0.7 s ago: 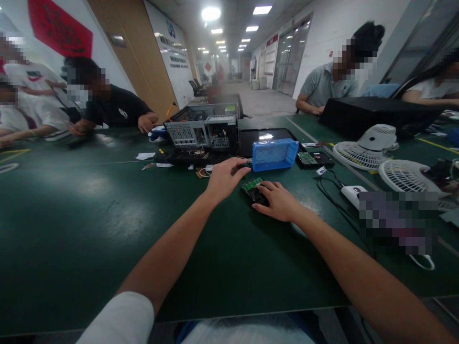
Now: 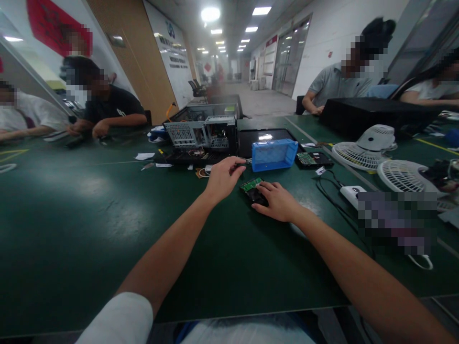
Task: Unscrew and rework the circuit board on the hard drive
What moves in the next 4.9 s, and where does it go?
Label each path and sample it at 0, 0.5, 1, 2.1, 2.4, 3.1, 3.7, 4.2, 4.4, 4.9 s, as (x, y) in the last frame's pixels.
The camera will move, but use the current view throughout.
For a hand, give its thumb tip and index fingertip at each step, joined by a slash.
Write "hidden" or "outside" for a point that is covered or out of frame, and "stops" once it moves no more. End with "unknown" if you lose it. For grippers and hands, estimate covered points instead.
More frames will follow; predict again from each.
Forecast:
left hand: (243, 168)/(247, 163) (244, 169)/(249, 163) (242, 169)/(248, 161) (243, 170)/(250, 162) (246, 169)/(248, 164) (245, 169)/(241, 160) (246, 165)/(246, 163) (242, 161)/(245, 162) (240, 161)/(244, 161) (232, 153)/(243, 163)

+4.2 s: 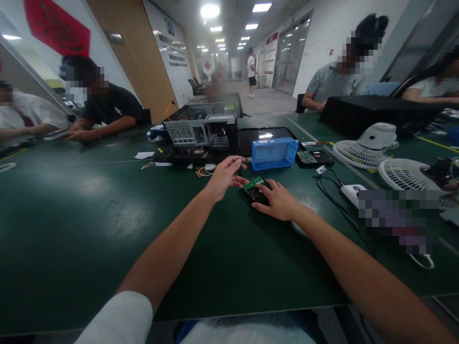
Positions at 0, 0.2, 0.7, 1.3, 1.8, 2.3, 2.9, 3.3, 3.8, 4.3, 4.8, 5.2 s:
left hand: (243, 160)/(245, 161) (241, 160)/(244, 160) (232, 152)/(243, 162) (244, 162)/(243, 165) (248, 164)/(247, 167) (247, 163)/(247, 165) (243, 162)/(244, 164) (244, 164)/(246, 163) (241, 162)/(246, 163) (240, 157)/(245, 165) (241, 162)/(248, 162) (241, 162)/(248, 162)

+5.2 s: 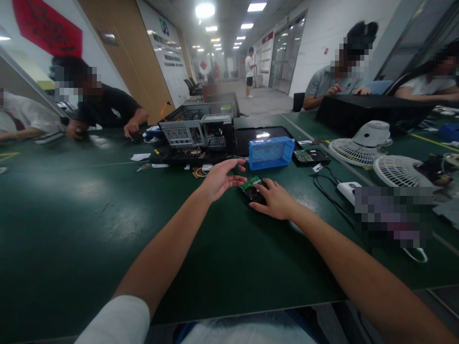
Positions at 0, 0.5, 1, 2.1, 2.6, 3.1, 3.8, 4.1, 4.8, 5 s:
left hand: (237, 161)/(244, 162) (236, 161)/(237, 163) (237, 163)/(240, 165) (237, 160)/(239, 165) (239, 161)/(244, 167) (239, 161)/(244, 166) (234, 159)/(235, 164) (236, 160)/(236, 164) (233, 160)/(235, 164) (236, 161)/(239, 164)

